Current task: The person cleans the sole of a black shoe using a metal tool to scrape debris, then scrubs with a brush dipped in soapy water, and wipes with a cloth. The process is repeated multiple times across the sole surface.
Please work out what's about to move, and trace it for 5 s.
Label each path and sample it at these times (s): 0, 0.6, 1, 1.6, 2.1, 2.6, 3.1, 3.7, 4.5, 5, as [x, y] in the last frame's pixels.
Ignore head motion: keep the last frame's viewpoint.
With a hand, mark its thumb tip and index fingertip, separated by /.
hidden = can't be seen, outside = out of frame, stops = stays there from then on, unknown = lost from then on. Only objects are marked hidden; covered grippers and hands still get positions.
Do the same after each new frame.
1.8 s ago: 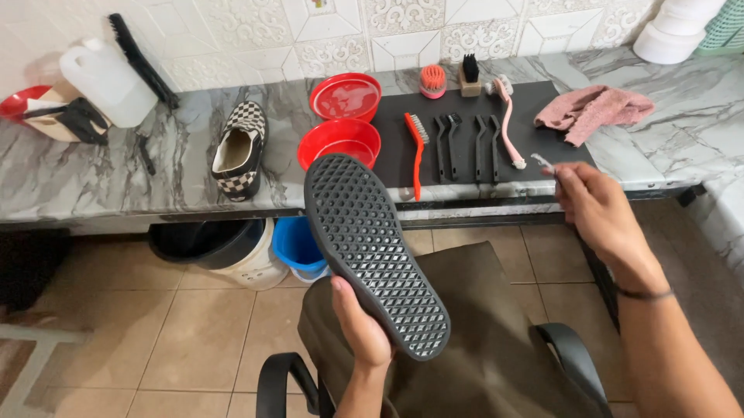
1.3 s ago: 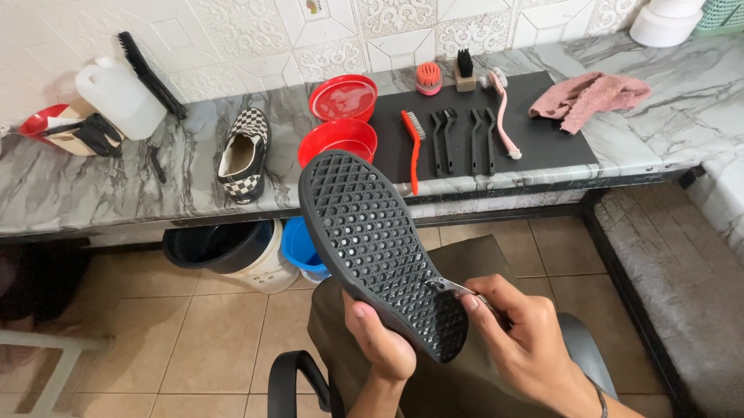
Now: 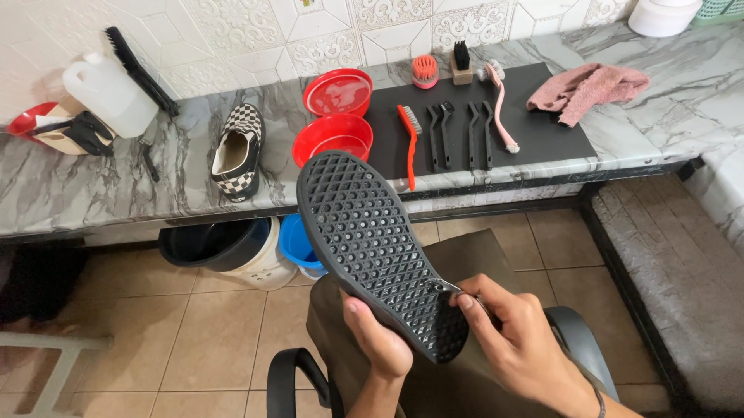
metal nail clipper with pick: [460, 293] [448, 292] [456, 286] [448, 287] [452, 287] [448, 288] [440, 301] [443, 290] [441, 299] [444, 291]
left hand: [349, 301]/[351, 245] [355, 298]/[357, 240] [352, 295]/[358, 243] [356, 299]/[360, 241] [361, 301]/[360, 242] [360, 306]/[351, 247] [363, 299]/[358, 241] [375, 314]/[359, 257] [374, 315]/[359, 260] [378, 318]/[361, 263]
right hand: [464, 298]/[454, 309] [458, 309]/[448, 303] [468, 290]/[459, 311] [455, 292]/[453, 314] [463, 294]/[459, 315] [457, 294]/[455, 318] [448, 306]/[452, 330] [452, 297]/[457, 322] [449, 306]/[465, 333] [451, 296]/[463, 323]

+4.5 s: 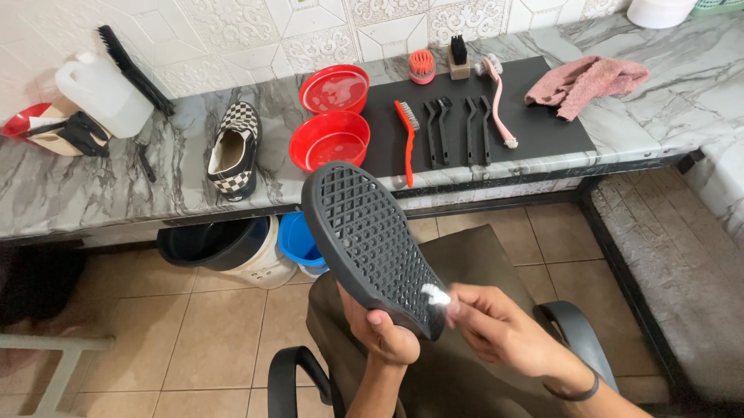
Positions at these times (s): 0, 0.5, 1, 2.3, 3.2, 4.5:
black-soled slip-on shoe: [371, 251] [372, 252] [372, 250] [374, 254] [360, 264] [367, 263]
metal nail clipper with pick: [441, 297] [443, 289] [446, 288] [445, 295] [531, 159] [545, 143]
left hand: [373, 314]/[358, 259] [377, 317]/[359, 262] [370, 315]/[353, 259] [378, 320]/[362, 270] [345, 304]/[339, 266] [353, 302]/[340, 261]
right hand: [449, 304]/[465, 330] [450, 293]/[463, 321] [456, 291]/[467, 320] [449, 301]/[478, 325] [539, 185]/[533, 159] [565, 88]/[602, 77]

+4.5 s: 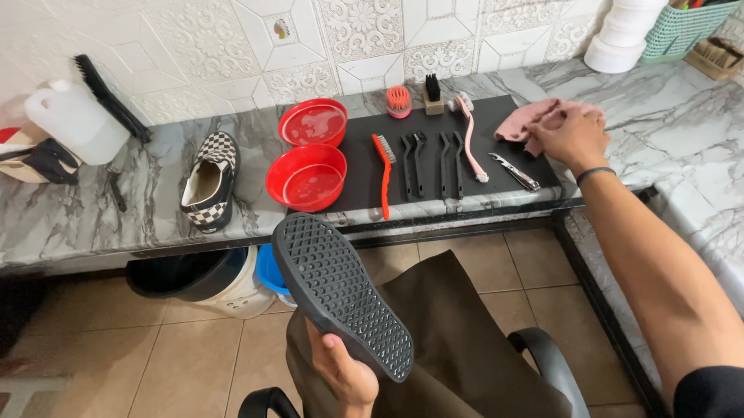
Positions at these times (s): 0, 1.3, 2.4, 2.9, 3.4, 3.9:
black-soled slip-on shoe: [341, 296] [322, 325] [322, 315] [318, 330] [344, 299] [328, 287]
pink cloth: [537, 120] [551, 143] [513, 131] stops
small black brush: [418, 164] [418, 164] [323, 122] [332, 180] [460, 283] [423, 360]
left hand: [325, 337]/[313, 294] [293, 354]/[296, 330] [288, 340]/[298, 328] [271, 338]/[304, 313] [302, 316]/[309, 275] [301, 314]/[299, 261]
right hand: [529, 124]/[563, 114] [577, 122]/[583, 88] [360, 119]/[357, 125] [377, 177]/[370, 175] [497, 280]/[484, 280] [415, 318]/[461, 335]

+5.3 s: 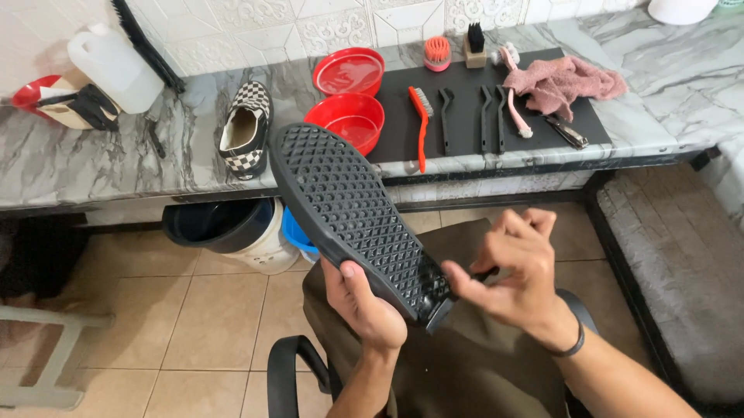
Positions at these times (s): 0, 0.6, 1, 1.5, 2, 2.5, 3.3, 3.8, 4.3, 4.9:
black-soled slip-on shoe: [355, 221] [361, 221] [374, 225] [371, 225] [371, 227] [373, 224] [375, 227] [379, 230] [368, 232] [357, 250]
small black brush: [458, 295] [455, 285] [466, 251] [473, 245] [466, 256] [454, 267] [448, 277] [441, 279] [472, 230] [455, 185]
left hand: [344, 266]/[330, 220] [348, 268]/[337, 221] [353, 260]/[343, 215] [352, 258]/[340, 215] [355, 266]/[342, 218] [356, 261]/[347, 216] [353, 260]/[349, 216] [355, 260]/[354, 214] [346, 269]/[340, 222] [311, 272]/[327, 227]
right hand: [442, 264]/[480, 278] [437, 254]/[480, 267] [453, 218]/[503, 235] [465, 209]/[514, 230] [454, 225]/[502, 241] [435, 240]/[475, 250] [431, 251]/[467, 259] [423, 250]/[461, 260] [465, 196]/[506, 216] [451, 160]/[487, 170]

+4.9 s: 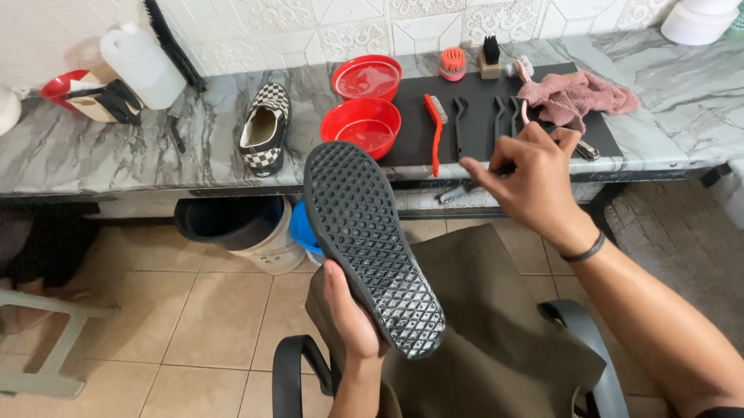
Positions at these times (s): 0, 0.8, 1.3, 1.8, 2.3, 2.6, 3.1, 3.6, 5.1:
black-soled slip-on shoe: [371, 247] [345, 284] [330, 302] [351, 280] [341, 282] [344, 276] [403, 252] [446, 239] [443, 243]
small black brush: [472, 186] [394, 80] [390, 115] [383, 123] [370, 129] [382, 114] [489, 198] [511, 239] [479, 246]
left hand: [326, 266]/[342, 224] [320, 297]/[313, 285] [296, 312]/[293, 300] [319, 285]/[319, 258] [309, 285]/[308, 260] [312, 281]/[316, 250] [366, 258]/[380, 232] [423, 249]/[418, 209] [417, 252]/[418, 214]
right hand: [465, 166]/[499, 178] [414, 82]/[403, 76] [418, 107]/[399, 106] [410, 131]/[396, 117] [397, 122]/[387, 132] [412, 112]/[391, 104] [514, 198]/[507, 192] [500, 241]/[536, 235] [465, 253]/[503, 245]

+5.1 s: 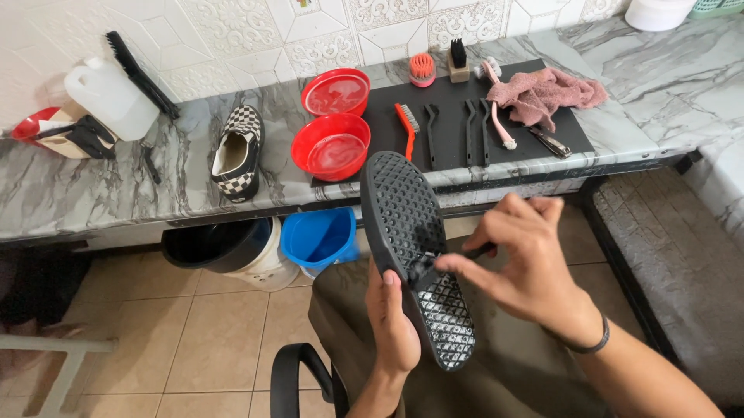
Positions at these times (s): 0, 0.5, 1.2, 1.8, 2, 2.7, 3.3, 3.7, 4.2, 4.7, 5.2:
black-soled slip-on shoe: [416, 260] [416, 260] [412, 262] [409, 264] [408, 268] [418, 267] [437, 275] [439, 284] [448, 295] stops
small black brush: [451, 261] [454, 240] [451, 283] [461, 256] [461, 286] [484, 232] [457, 243] [463, 252] [449, 290] [447, 292] [473, 223]
left hand: [389, 272]/[390, 231] [391, 275]/[393, 232] [381, 274]/[384, 234] [374, 273]/[382, 239] [370, 272]/[386, 240] [387, 284]/[399, 242] [408, 284]/[422, 242] [410, 283]/[431, 252] [414, 282]/[442, 256] [418, 278]/[447, 258] [414, 283]/[440, 253]
right hand: [437, 270]/[475, 258] [442, 242]/[479, 241] [441, 292]/[472, 269] [452, 273]/[485, 256] [451, 299]/[490, 275] [470, 237]/[508, 231] [446, 244]/[491, 239] [455, 261]/[496, 246] [440, 288]/[477, 258] [434, 288]/[473, 258] [463, 239]/[500, 210]

